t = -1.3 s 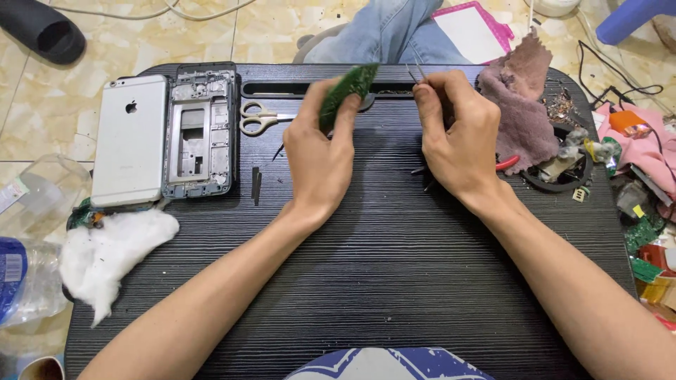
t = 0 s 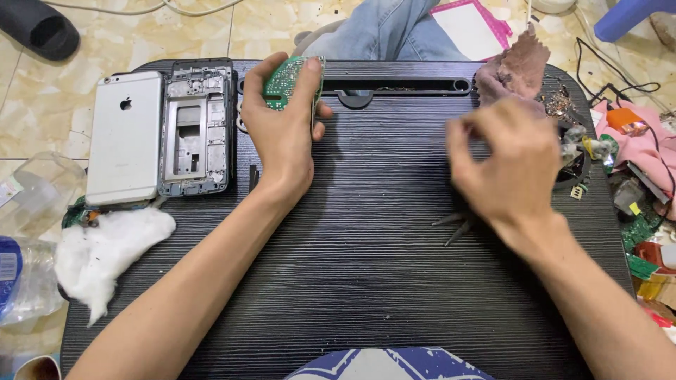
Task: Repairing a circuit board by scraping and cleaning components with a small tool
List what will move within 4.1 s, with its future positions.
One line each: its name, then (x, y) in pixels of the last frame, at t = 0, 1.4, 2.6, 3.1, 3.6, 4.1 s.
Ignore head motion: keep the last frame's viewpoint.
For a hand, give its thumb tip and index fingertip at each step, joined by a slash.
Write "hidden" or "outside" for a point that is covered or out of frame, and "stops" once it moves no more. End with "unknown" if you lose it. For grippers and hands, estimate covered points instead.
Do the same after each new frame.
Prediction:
green circuit board: (289, 84) (302, 86) (353, 108) (348, 108) (341, 100) (340, 97)
silver metal tweezers: (316, 111) (322, 139) (388, 108) (390, 102) (391, 96) (385, 106)
red-handled pliers: (470, 218) (470, 218) (470, 218) (501, 189) (514, 185) (531, 184)
mauve cloth: (501, 93) (485, 122) (508, 118) stops
left hand: (313, 61)/(290, 57) (320, 72)/(299, 59) (350, 94)/(347, 74) (347, 95)/(344, 75) (329, 90)/(333, 74) (328, 92)/(327, 76)
right hand: (453, 119)/(460, 130) (498, 95)/(503, 78) (400, 111)/(398, 112) (402, 106)/(404, 115) (404, 104)/(405, 112) (395, 112)/(394, 120)

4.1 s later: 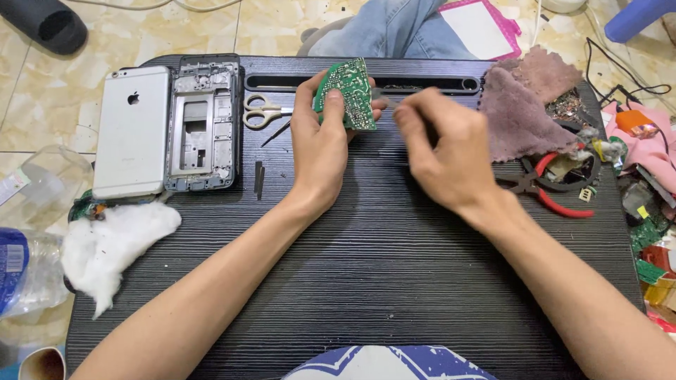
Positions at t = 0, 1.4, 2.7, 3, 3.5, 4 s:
green circuit board: (348, 94) (349, 93) (363, 107) stops
silver metal tweezers: (393, 103) (386, 117) (397, 102) (399, 101) (397, 97) (393, 100)
left hand: (335, 89)/(335, 72) (353, 93)/(336, 83) (373, 101)/(367, 78) (376, 100)/(371, 80) (377, 103)/(372, 78) (371, 100)/(368, 81)
right hand: (403, 110)/(401, 117) (399, 120)/(395, 142) (405, 115)/(398, 113) (406, 110)/(400, 112) (401, 109)/(400, 111) (398, 110)/(409, 116)

